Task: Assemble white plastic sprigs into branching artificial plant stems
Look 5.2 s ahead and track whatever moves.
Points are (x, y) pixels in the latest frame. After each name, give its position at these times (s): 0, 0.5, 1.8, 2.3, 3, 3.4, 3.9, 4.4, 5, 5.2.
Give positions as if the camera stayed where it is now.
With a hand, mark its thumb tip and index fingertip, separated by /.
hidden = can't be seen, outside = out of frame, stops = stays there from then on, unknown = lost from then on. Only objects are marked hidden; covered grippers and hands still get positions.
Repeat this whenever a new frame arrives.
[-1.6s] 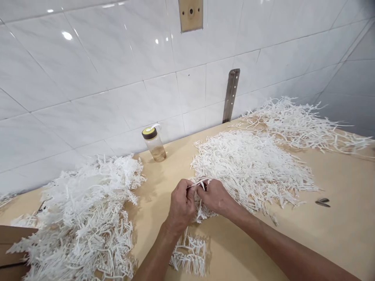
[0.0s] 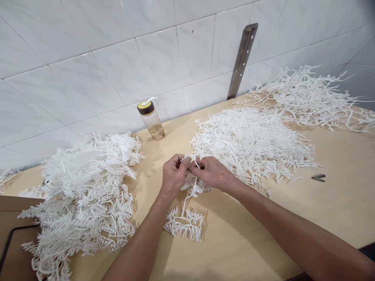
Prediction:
white plastic sprig: (193, 176) (191, 176) (191, 171) (195, 169) (181, 168) (175, 164) (181, 164) (170, 177) (152, 166) (150, 170)
white plastic comb-like sprig cluster: (185, 223) (185, 226) (185, 216) (186, 208) (176, 196) (168, 189) (166, 205) (148, 226) stops
left hand: (191, 158)/(189, 163) (190, 157)/(187, 163) (183, 153)/(184, 153) (192, 161)/(192, 159) (171, 153)/(167, 153) (157, 152)/(154, 152) (165, 154)/(164, 146) (181, 175)/(180, 162) (152, 164)/(151, 163) (151, 163)/(152, 167)
right hand: (189, 167)/(201, 174) (192, 167)/(199, 173) (195, 157)/(195, 161) (197, 152)/(192, 147) (198, 157)/(194, 156) (191, 168)/(189, 165) (186, 163)/(181, 162) (179, 176)/(169, 177) (169, 207)/(159, 196) (173, 195)/(167, 178)

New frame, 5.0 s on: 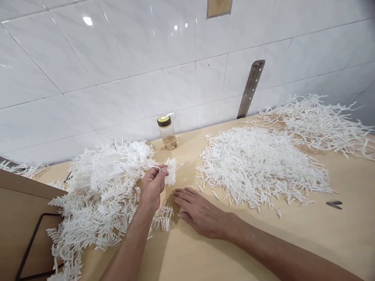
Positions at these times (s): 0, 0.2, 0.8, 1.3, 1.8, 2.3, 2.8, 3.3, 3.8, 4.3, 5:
white plastic sprig: (168, 171) (166, 175) (183, 184) (191, 184) (192, 183) (194, 181) (183, 183) (189, 183) (191, 176) (190, 181) (192, 177)
left hand: (168, 169)/(166, 169) (167, 169)/(166, 172) (182, 175)/(183, 181) (188, 182)/(188, 181) (186, 180)/(185, 181) (190, 183)/(190, 184) (177, 169)/(175, 170) (164, 173)/(161, 174) (192, 179)/(193, 164) (193, 178)/(195, 178) (187, 176)/(190, 180)
right hand: (180, 212)/(170, 200) (183, 202)/(178, 185) (192, 180)/(189, 172) (193, 176)/(194, 180) (201, 170)/(200, 175) (199, 173)/(200, 173) (196, 180)/(198, 180) (196, 181)/(196, 179) (196, 180)/(194, 177) (200, 179)/(195, 178) (203, 167)/(198, 173)

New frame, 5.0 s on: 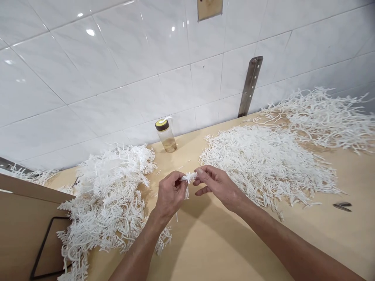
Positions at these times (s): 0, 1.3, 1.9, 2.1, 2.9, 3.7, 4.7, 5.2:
white plastic sprig: (189, 180) (189, 183) (167, 181) (166, 182) (172, 182) (197, 184) (198, 185) (195, 185)
left hand: (184, 180)/(187, 183) (187, 184)/(191, 186) (166, 171)/(167, 178) (163, 170)/(164, 176) (172, 171)/(172, 177) (199, 175)/(199, 178) (199, 180)/(202, 181) (200, 178)/(198, 186)
right hand: (198, 170)/(195, 176) (197, 179)/(195, 182) (187, 191)/(179, 182) (185, 192)/(173, 177) (193, 181)/(186, 168) (205, 175)/(201, 170) (204, 174)/(202, 178) (203, 175)/(201, 180)

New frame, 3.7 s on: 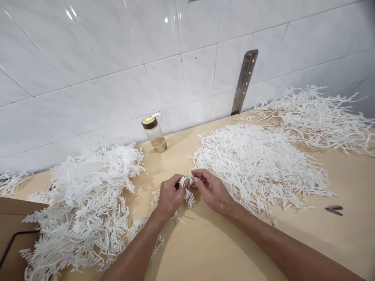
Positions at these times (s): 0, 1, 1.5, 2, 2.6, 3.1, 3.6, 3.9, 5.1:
left hand: (188, 180)/(189, 182) (189, 185)/(192, 186) (189, 183)/(187, 191) (189, 182)/(182, 192) (188, 182)/(186, 189) (191, 186)/(191, 190) (189, 186)/(190, 191) (190, 187)/(191, 192) (189, 185)/(186, 192)
right hand: (195, 179)/(191, 174) (194, 178)/(192, 182) (193, 179)/(191, 184) (194, 179)/(192, 184) (196, 177)/(197, 175) (194, 183)/(194, 185) (191, 186)/(193, 189) (196, 188)/(192, 187) (199, 181)/(201, 180)

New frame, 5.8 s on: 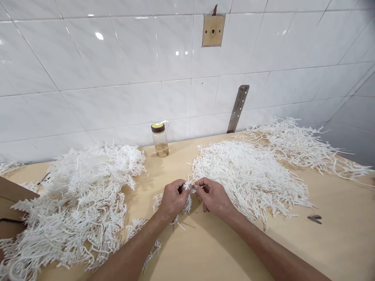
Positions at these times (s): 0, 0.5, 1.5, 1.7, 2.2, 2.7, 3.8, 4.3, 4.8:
right hand: (195, 186)/(194, 190) (198, 187)/(198, 191) (196, 184)/(194, 188) (195, 186)/(194, 189) (197, 183)/(197, 191) (196, 191)/(196, 192) (206, 182)/(206, 184) (195, 185)/(196, 192) (196, 191)/(195, 193)

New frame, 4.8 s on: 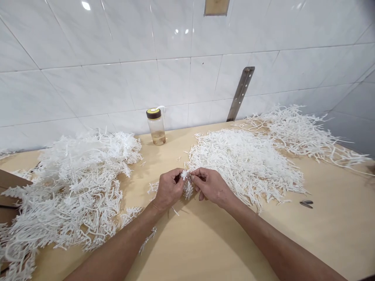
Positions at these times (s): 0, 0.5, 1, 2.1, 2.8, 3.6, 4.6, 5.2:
left hand: (188, 175)/(190, 178) (186, 178)/(189, 179) (186, 175)/(186, 179) (186, 169)/(184, 173) (191, 174)/(190, 176) (190, 171)/(188, 180) (191, 180)/(191, 164) (193, 173)/(192, 176)
right hand: (192, 178)/(190, 180) (193, 181)/(191, 183) (187, 175)/(190, 184) (208, 162)/(205, 161) (193, 177)/(189, 177) (205, 165)/(202, 164) (194, 171)/(195, 169) (195, 171)/(195, 168)

